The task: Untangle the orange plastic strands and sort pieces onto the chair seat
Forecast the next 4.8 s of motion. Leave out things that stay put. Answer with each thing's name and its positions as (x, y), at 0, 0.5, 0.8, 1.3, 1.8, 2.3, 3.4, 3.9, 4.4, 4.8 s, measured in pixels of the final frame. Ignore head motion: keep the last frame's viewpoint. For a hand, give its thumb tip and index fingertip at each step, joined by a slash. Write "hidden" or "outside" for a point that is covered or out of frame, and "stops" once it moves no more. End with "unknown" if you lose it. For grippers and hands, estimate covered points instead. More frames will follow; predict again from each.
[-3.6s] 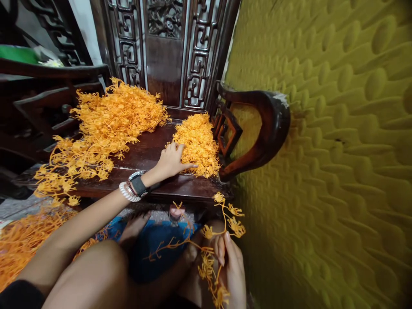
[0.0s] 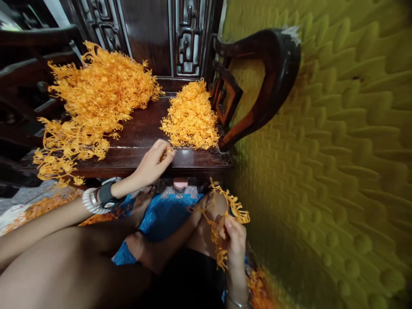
orange plastic branching strand: (220, 223) (222, 222) (220, 222) (207, 213) (182, 214) (168, 228) (173, 214) (150, 213) (192, 220) (211, 222)
left hand: (176, 153)/(171, 157) (177, 136)/(174, 142) (174, 138)/(169, 137) (196, 178)/(198, 156) (177, 205)/(166, 202) unknown
right hand: (225, 216)/(220, 236) (227, 214)/(220, 230) (226, 213)/(220, 228) (205, 206)/(207, 222) (185, 214)/(202, 233) (181, 231)/(199, 246) (171, 201)/(179, 225) (154, 221)/(163, 243) (206, 222)/(205, 244) (225, 222)/(221, 246)

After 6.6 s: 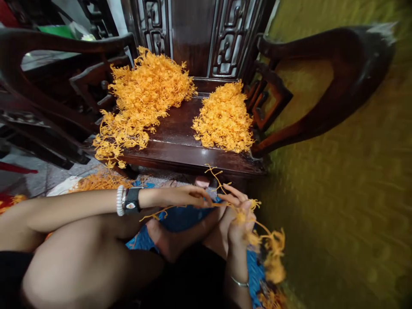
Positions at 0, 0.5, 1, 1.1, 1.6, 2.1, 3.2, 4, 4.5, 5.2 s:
orange plastic branching strand: (241, 219) (239, 226) (213, 205) (205, 192) (197, 175) (222, 172) (199, 224) (198, 250) (234, 240) (258, 227)
handful of orange plastic florets: hidden hidden hidden hidden hidden hidden (158, 168) (147, 196) (111, 158) hidden
left hand: (211, 206)/(213, 206) (206, 223)/(216, 174) (215, 194)/(232, 186) (218, 181)/(230, 179) (208, 137)/(214, 145) (245, 157)/(251, 172) (182, 145)/(157, 189) (174, 185)/(136, 222) (122, 112)/(119, 167) (222, 133)/(213, 122)
right hand: (249, 201)/(219, 196) (220, 200)/(217, 201) (192, 195)/(193, 195) (194, 197)/(191, 209) (206, 185)/(198, 190) (212, 177)/(203, 186) (209, 229)/(214, 246) (209, 269)/(212, 255) (238, 236)/(247, 263) (271, 219)/(272, 242)

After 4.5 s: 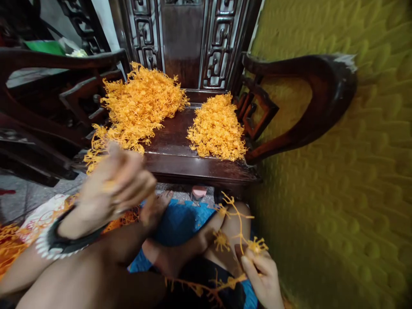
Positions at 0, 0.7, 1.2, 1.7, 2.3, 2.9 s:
orange plastic branching strand: (237, 253) (258, 237) (266, 236) (271, 224) (228, 239) (230, 206)
left hand: (126, 140)/(120, 191) (216, 143)/(207, 132) (235, 140)/(215, 119) (247, 133)/(242, 120) (240, 214)/(251, 208) (239, 251)/(265, 256)
right hand: (240, 249)/(251, 276) (270, 227)/(273, 251) (277, 228)/(279, 250) (285, 215)/(281, 234) (233, 220)/(239, 241) (236, 235)/(231, 239)

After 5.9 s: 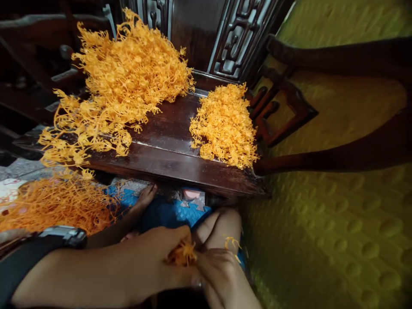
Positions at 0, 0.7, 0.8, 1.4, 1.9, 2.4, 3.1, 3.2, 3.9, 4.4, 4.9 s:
orange plastic branching strand: (209, 251) hidden hidden hidden (231, 249) (228, 227) (214, 205) (211, 200) (208, 213) (206, 220) (189, 211)
small orange plastic floret: hidden hidden hidden hidden (225, 216) (219, 196) (204, 186) (198, 181) (98, 23) (192, 150) (195, 151)

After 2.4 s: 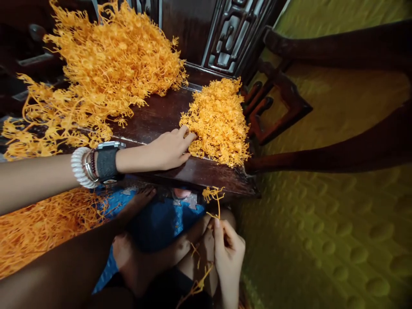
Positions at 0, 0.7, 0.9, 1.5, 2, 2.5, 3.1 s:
orange plastic branching strand: (214, 227) (198, 206) (194, 200) (193, 214) (192, 221) (175, 211) (168, 237)
small orange plastic floret: (208, 195) (190, 185) (183, 179) outside (180, 146) (184, 148) (184, 147)
left hand: (189, 151)/(192, 138) (187, 187)/(188, 187) (180, 174)/(182, 183) outside/(71, 23) (176, 143)/(179, 152) (177, 147)/(183, 145) (174, 208)/(167, 208)
right hand: (214, 221)/(211, 237) (198, 209)/(191, 223) (193, 207)/(184, 220) unknown

